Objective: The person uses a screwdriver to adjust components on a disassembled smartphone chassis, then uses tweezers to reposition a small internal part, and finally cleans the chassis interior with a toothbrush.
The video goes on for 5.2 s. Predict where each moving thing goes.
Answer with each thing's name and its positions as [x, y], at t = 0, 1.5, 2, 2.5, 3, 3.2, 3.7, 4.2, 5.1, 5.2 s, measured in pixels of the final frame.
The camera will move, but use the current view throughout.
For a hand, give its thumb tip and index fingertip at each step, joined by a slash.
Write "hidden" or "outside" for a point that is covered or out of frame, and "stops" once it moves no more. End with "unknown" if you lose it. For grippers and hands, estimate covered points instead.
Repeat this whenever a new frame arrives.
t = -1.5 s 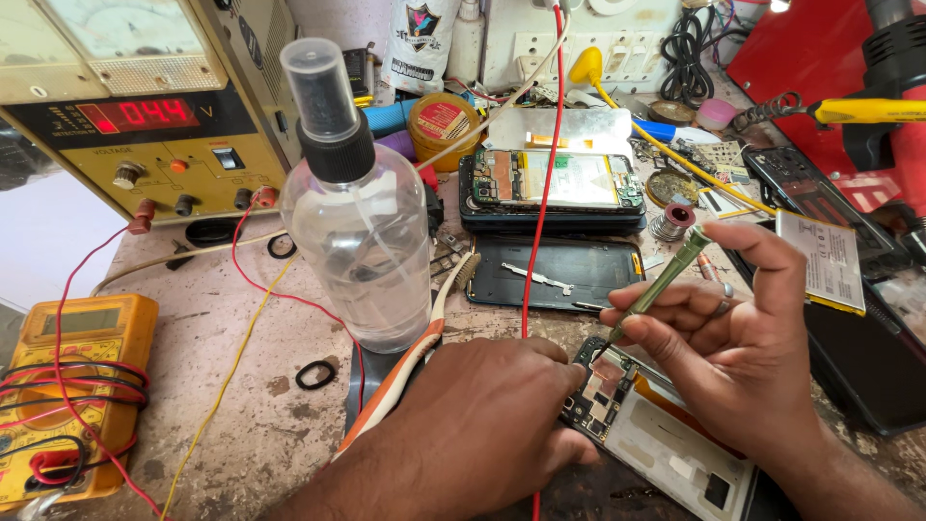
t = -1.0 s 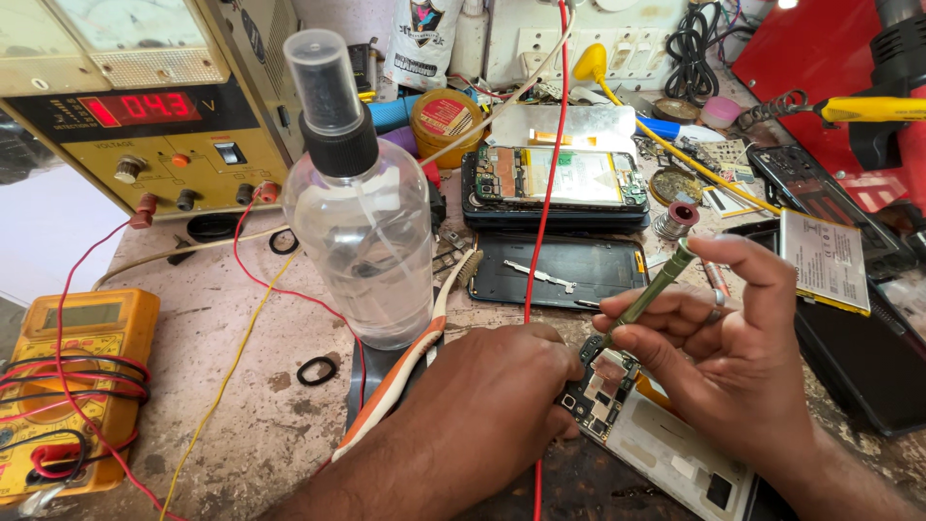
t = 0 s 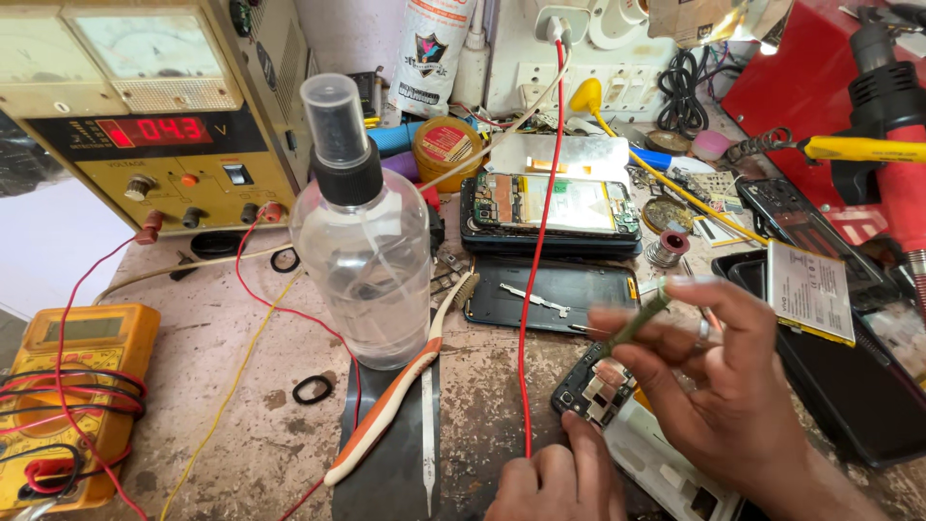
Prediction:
green precision screwdriver: [639, 318] [566, 245] [628, 288] [622, 299] [614, 330] [607, 332] [601, 330] [613, 334] [608, 333] [614, 300]
left hand: [590, 457]/[569, 421] [576, 476]/[603, 422] [570, 472]/[581, 411] [574, 469]/[587, 416] [571, 465]/[578, 407] [574, 464]/[578, 410] [575, 459]/[579, 403] [589, 458]/[573, 399] [592, 441]/[569, 393] [602, 438]/[568, 401]
right hand: [629, 362]/[675, 298] [547, 284]/[594, 205] [614, 321]/[672, 233] [605, 338]/[655, 253] [585, 369]/[647, 295] [591, 370]/[647, 301] [610, 357]/[648, 301] [595, 364]/[638, 301] [587, 371]/[643, 302] [599, 336]/[645, 257]

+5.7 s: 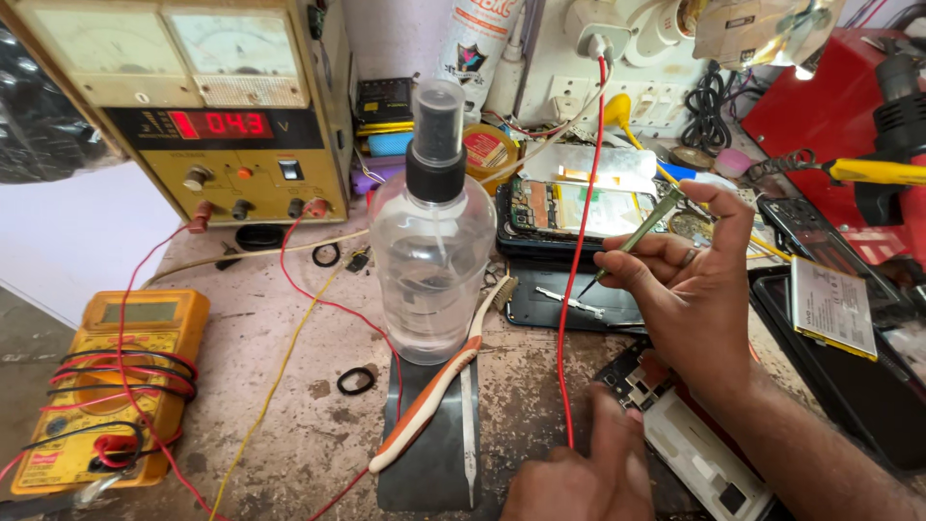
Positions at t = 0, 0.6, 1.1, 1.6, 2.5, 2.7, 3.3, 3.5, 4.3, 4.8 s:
green precision screwdriver: [635, 237] [643, 246] [693, 316] [685, 319] [655, 370] [646, 362] [714, 344] [702, 334] [677, 328] [692, 336]
smartphone chassis with empty battery bay: [683, 433] [688, 437] [685, 438] [683, 440] [696, 424] [707, 408] [710, 456] [695, 441] [689, 443] [687, 443]
left hand: [635, 443]/[602, 396] [637, 429]/[592, 408] [616, 473]/[619, 415] [606, 468]/[622, 417] [609, 469]/[615, 409] [611, 469]/[620, 414] [654, 465]/[666, 426] [638, 456]/[638, 417] [639, 449]/[622, 398] [634, 447]/[620, 401]
right hand: [615, 259]/[678, 196] [625, 264]/[690, 197] [683, 338]/[739, 273] [674, 343]/[729, 278] [632, 398]/[671, 354] [646, 381]/[670, 358] [697, 356]/[767, 322] [684, 353]/[751, 307] [654, 370]/[720, 301] [679, 378]/[742, 315]

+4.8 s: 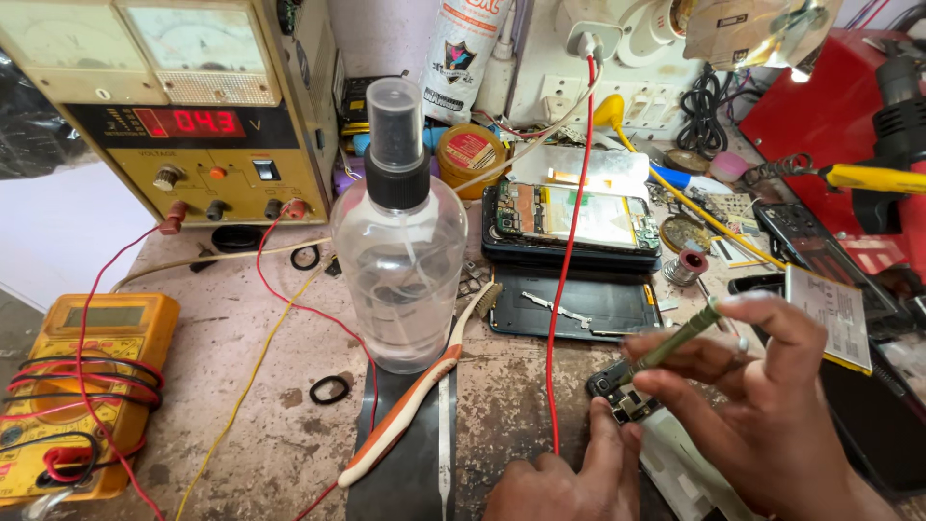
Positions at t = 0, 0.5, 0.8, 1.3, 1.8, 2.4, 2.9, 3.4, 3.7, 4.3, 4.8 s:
green precision screwdriver: [673, 342] [655, 348] [663, 263] [652, 265] [687, 266] [667, 295] [680, 288] [688, 289] [685, 291] [676, 290] [667, 334]
left hand: [614, 456]/[601, 407] [627, 442]/[592, 407] [603, 471]/[617, 417] [610, 467]/[623, 419] [611, 471]/[621, 417] [614, 479]/[628, 419] [620, 478]/[623, 434] [623, 470]/[623, 421] [617, 468]/[618, 420] [616, 470]/[613, 417] [613, 477]/[616, 424]
right hand: [659, 386]/[723, 321] [636, 381]/[700, 312] [643, 286]/[719, 216] [632, 295]/[700, 229] [658, 300]/[741, 223] [645, 321]/[708, 247] [655, 316]/[726, 243] [655, 322]/[738, 243] [651, 331]/[734, 250] [640, 337]/[723, 254] [647, 360]/[708, 308]

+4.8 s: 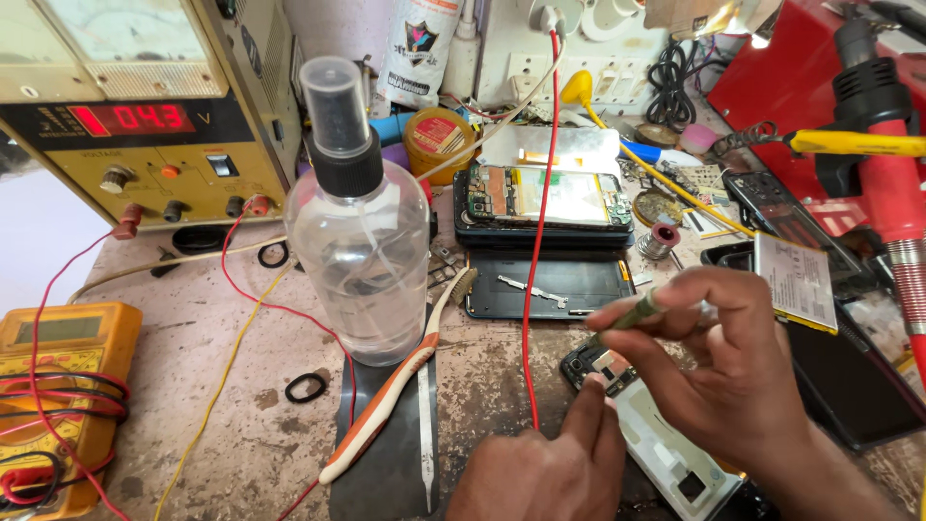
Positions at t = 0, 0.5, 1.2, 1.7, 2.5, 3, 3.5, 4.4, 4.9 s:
green precision screwdriver: [634, 314] [646, 294] [620, 301] [623, 308] [686, 299] stops
smartphone chassis with empty battery bay: [651, 428] [660, 425] [660, 432] [665, 443] [662, 444] [662, 443] [682, 425] [690, 420] [682, 415]
metal tweezers: hidden hidden hidden hidden [751, 418] [848, 418] stops
left hand: [592, 457]/[593, 406] [597, 451]/[602, 384] outside/[593, 394] outside/[600, 397] [641, 506]/[572, 348] [632, 504]/[576, 328] [615, 391]/[606, 373] [614, 376]/[649, 356] [637, 418]/[636, 354]
right hand: [617, 341]/[671, 286] [622, 314]/[683, 252] [609, 347]/[648, 278] [610, 350]/[657, 288] [731, 410]/[744, 389] outside/[735, 405] [715, 517]/[831, 410] [735, 509]/[828, 408] [711, 501]/[768, 405]

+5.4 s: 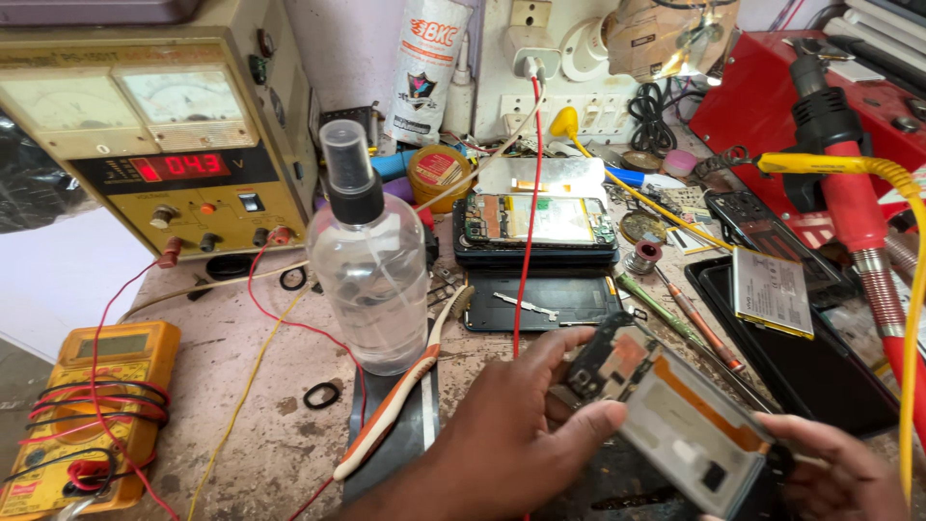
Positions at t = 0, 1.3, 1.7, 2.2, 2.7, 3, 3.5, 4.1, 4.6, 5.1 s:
smartphone chassis with empty battery bay: [670, 415] [629, 405] [628, 404] [624, 403] [625, 405] [664, 386] [674, 397] [618, 441] [647, 456] [623, 439]
silver phone battery with yellow edges: [773, 292] [778, 286] [771, 293] [794, 288] stops
metal tweezers: [742, 382] [742, 382] [742, 382] [742, 382] [742, 382] [742, 382] [742, 382] [742, 382] [776, 436] outside
left hand: [609, 417]/[588, 342] [590, 461]/[540, 341] [583, 475]/[543, 357] [578, 474]/[528, 358] [570, 455]/[518, 379] [590, 387]/[558, 358] [593, 385]/[578, 361] [583, 418]/[560, 344] [660, 512]/[628, 395] outside/[657, 438]
right hand: [826, 459]/[784, 421] [728, 309]/[789, 283] [742, 320]/[787, 280] [713, 389]/[728, 354] [672, 455]/[682, 402] [759, 369]/[760, 367] [768, 362]/[744, 377] [682, 476]/[685, 449] [777, 473]/[802, 449] outside/[795, 511]

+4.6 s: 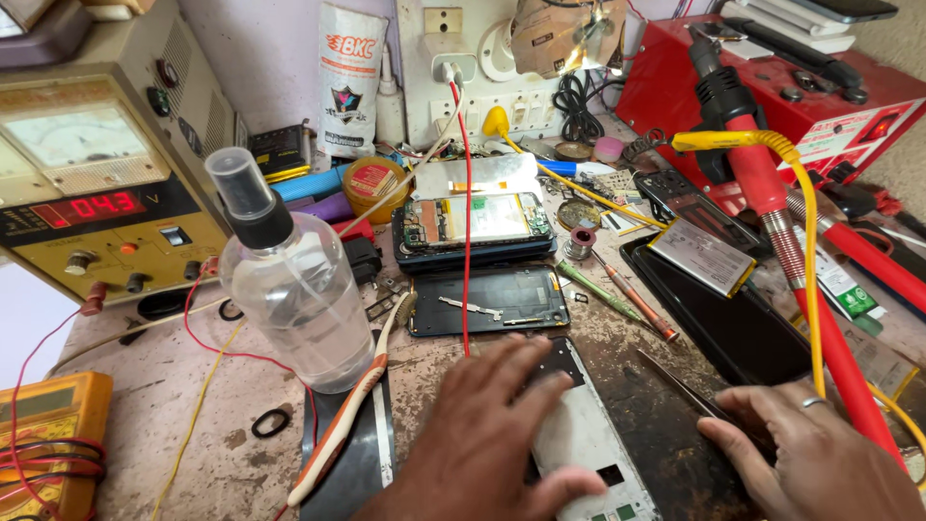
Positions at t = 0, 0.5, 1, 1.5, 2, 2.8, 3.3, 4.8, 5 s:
smartphone chassis with empty battery bay: [579, 434] [563, 422] stops
metal tweezers: [692, 397] [710, 480] [682, 514] outside [672, 512] [677, 506] [674, 510] [669, 518] [667, 518]
left hand: [593, 484]/[558, 379] [570, 499]/[592, 415] outside/[593, 419] outside/[592, 420] outside/[577, 439] stops
right hand: [708, 430]/[728, 404] [732, 499]/[734, 462] [685, 517]/[685, 483] [675, 516]/[677, 491] [682, 505]/[680, 489] [696, 516]/[691, 492] [688, 516]/[683, 489] outside/[681, 513] outside/[676, 510]

